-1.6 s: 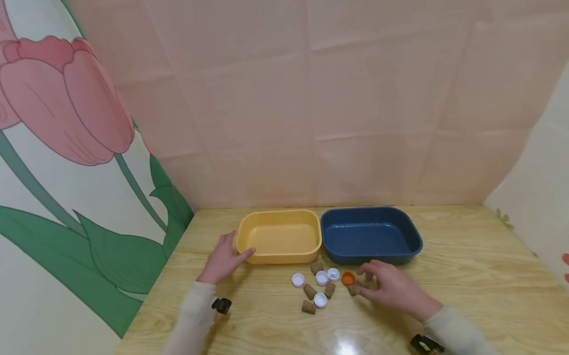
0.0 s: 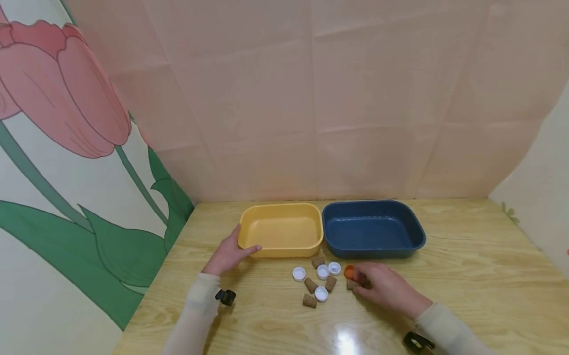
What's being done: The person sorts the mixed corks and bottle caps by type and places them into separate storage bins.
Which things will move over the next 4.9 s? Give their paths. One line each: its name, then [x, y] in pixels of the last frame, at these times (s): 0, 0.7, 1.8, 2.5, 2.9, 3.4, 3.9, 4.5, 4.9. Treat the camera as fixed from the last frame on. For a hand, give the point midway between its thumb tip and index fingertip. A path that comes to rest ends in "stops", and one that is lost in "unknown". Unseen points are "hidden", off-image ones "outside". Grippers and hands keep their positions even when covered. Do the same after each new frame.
brown cork: [352, 285] [354, 285] [364, 243] [371, 215] [368, 214] [365, 221] [365, 226] [366, 231] [367, 231]
right hand: [365, 287] [365, 287] [377, 245] [383, 217] [380, 215] [377, 220] [377, 224] stops

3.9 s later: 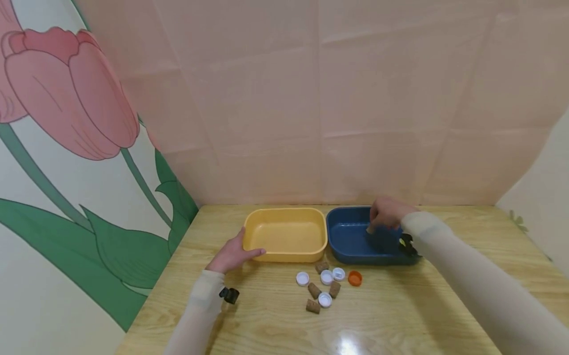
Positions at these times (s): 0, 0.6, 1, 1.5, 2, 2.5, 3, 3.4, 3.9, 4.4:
right hand: [382, 229] [385, 232] [383, 232] [376, 242] [366, 266] [364, 279] [366, 280] [362, 282] [362, 283] [362, 278]

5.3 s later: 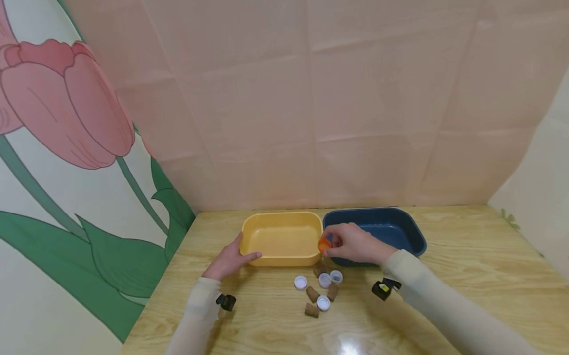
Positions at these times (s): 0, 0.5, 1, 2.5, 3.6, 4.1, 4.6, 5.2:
orange bottle cap: [325, 245] [310, 228] [301, 221] [291, 237] stops
right hand: [332, 249] [318, 233] [309, 225] [298, 233] [308, 267] [321, 306] [324, 313] [323, 315]

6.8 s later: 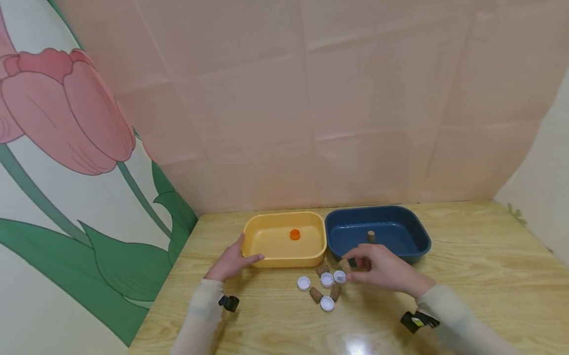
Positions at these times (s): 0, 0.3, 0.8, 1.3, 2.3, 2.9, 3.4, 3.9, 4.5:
brown cork: [345, 265] [357, 249] [372, 223] [375, 216] [373, 219] [373, 224] [375, 231] stops
right hand: [354, 270] [366, 253] [382, 227] [384, 222] [383, 223] [383, 227] [384, 227] [380, 224] [368, 251]

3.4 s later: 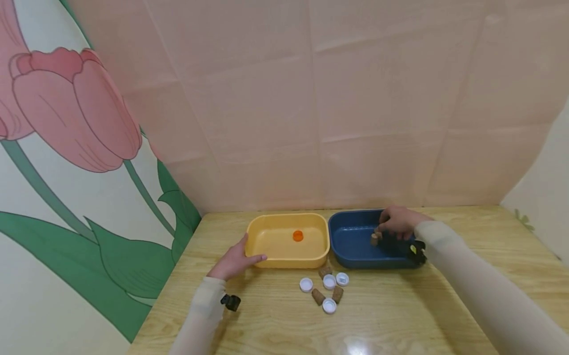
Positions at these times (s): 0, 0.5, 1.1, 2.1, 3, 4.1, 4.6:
right hand: [388, 230] [384, 227] [371, 253] [349, 295] [343, 297] [341, 298] [347, 294]

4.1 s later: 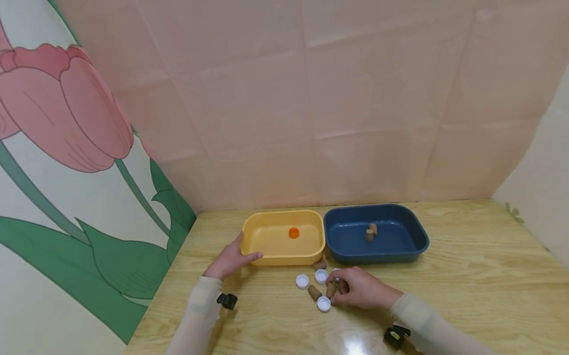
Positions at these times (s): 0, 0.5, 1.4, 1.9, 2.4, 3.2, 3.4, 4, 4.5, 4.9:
brown cork: [332, 289] [335, 287] [343, 253] [345, 231] [345, 219] [344, 224] [344, 223] [344, 231] stops
right hand: [338, 294] [343, 290] [351, 257] [355, 235] [354, 225] [355, 227] [355, 228] [356, 228] [353, 226] [347, 242]

